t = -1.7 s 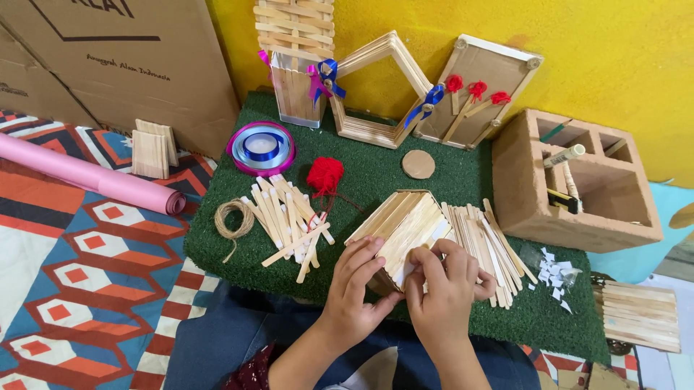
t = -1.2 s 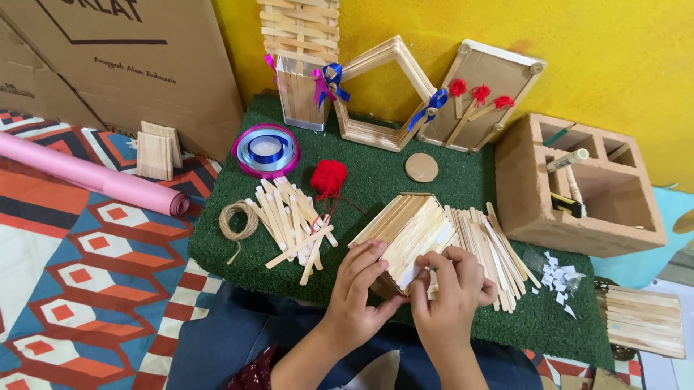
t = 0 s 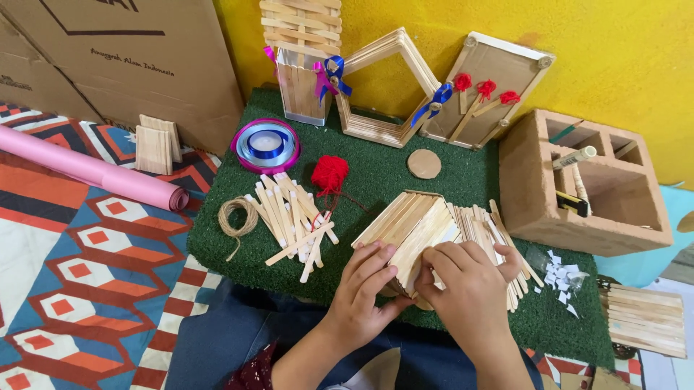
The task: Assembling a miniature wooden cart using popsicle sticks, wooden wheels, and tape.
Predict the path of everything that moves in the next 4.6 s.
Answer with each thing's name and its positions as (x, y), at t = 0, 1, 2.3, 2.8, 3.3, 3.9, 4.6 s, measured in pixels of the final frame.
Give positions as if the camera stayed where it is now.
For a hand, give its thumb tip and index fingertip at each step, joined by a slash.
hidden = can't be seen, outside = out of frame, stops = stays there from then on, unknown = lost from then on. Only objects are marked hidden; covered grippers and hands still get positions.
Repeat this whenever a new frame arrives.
right hand: (428, 271)/(425, 260) (427, 279)/(425, 268) (428, 279)/(430, 268) (428, 274)/(425, 261) (433, 281)/(429, 269) (429, 273)/(426, 264) (441, 313)/(441, 304)

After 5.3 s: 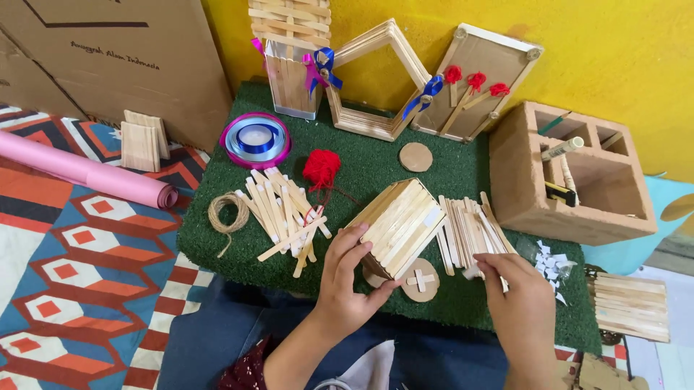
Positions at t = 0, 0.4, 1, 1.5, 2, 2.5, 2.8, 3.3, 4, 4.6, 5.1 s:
cardboard wheel with stick cross: (420, 281) (419, 279) (468, 282) (437, 260) (413, 262) (428, 272) (447, 272) (441, 272) (407, 267) (400, 265) (397, 260)
left hand: (399, 277)/(370, 244) (399, 278)/(367, 241) (397, 277)/(368, 242) (400, 283)/(380, 252) (400, 283)/(378, 251) (403, 284)/(378, 251) (400, 285)/(397, 273) (393, 284)/(402, 275) (395, 279)/(374, 265) (390, 276)/(362, 259) (386, 275)/(364, 255)
right hand: (485, 273)/(477, 260) (418, 306)/(434, 271) (487, 280)/(488, 257) (444, 273)/(452, 271) (395, 293)/(405, 273) (432, 293)/(437, 262) (477, 285)/(458, 252) (466, 288)/(451, 259) (395, 293)/(404, 262) (397, 295)/(418, 250) (388, 288)/(387, 266)

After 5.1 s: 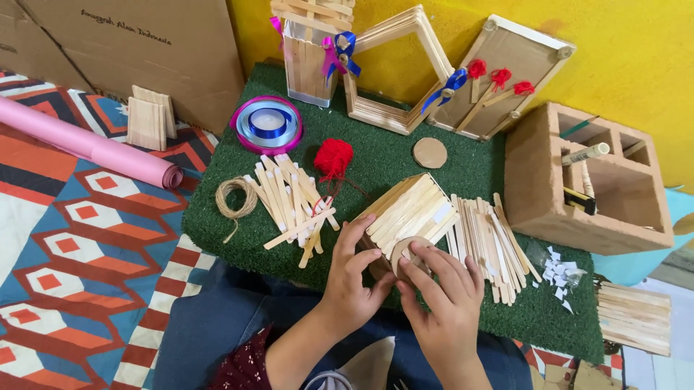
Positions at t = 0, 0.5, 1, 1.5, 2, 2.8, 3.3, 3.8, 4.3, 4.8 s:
popsicle-stick cart body: (409, 217) (411, 213) (411, 211) (419, 210) (412, 218) (404, 218) (399, 220) (411, 238) stops
cardboard wheel with stick cross: (412, 258) (414, 259) (410, 251) (415, 249) (400, 253) (393, 251) (389, 251) (407, 288) (414, 297) (417, 299)
plain cardboard wheel: (429, 153) (429, 153) (429, 153) (429, 153) (429, 153) (435, 150) (485, 216) (467, 266) stops
left hand: (397, 272)/(378, 251) (397, 273)/(399, 253) (391, 268)/(403, 248) (396, 264)/(387, 229) (390, 268)/(372, 217) (380, 274)/(348, 224) (391, 275)/(361, 214) (406, 286)/(388, 253) (407, 284)/(396, 270) (410, 286)/(394, 282)
right hand: (400, 286)/(400, 263) (424, 283)/(415, 263) (516, 275)/(519, 265) (512, 275)/(516, 271) (572, 282)/(572, 270) (436, 168)/(443, 132) (472, 225)/(487, 193) (473, 249)/(470, 233) (447, 261)/(451, 248) (454, 257)/(457, 249)

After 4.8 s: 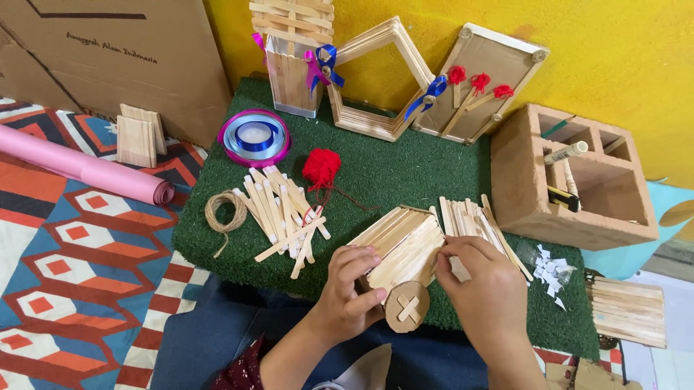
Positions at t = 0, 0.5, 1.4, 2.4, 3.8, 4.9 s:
right hand: (442, 263)/(445, 254) (434, 264)/(438, 252) (437, 270)/(441, 252) (445, 277)/(441, 260) (437, 270)/(436, 256) (565, 282)/(566, 277)

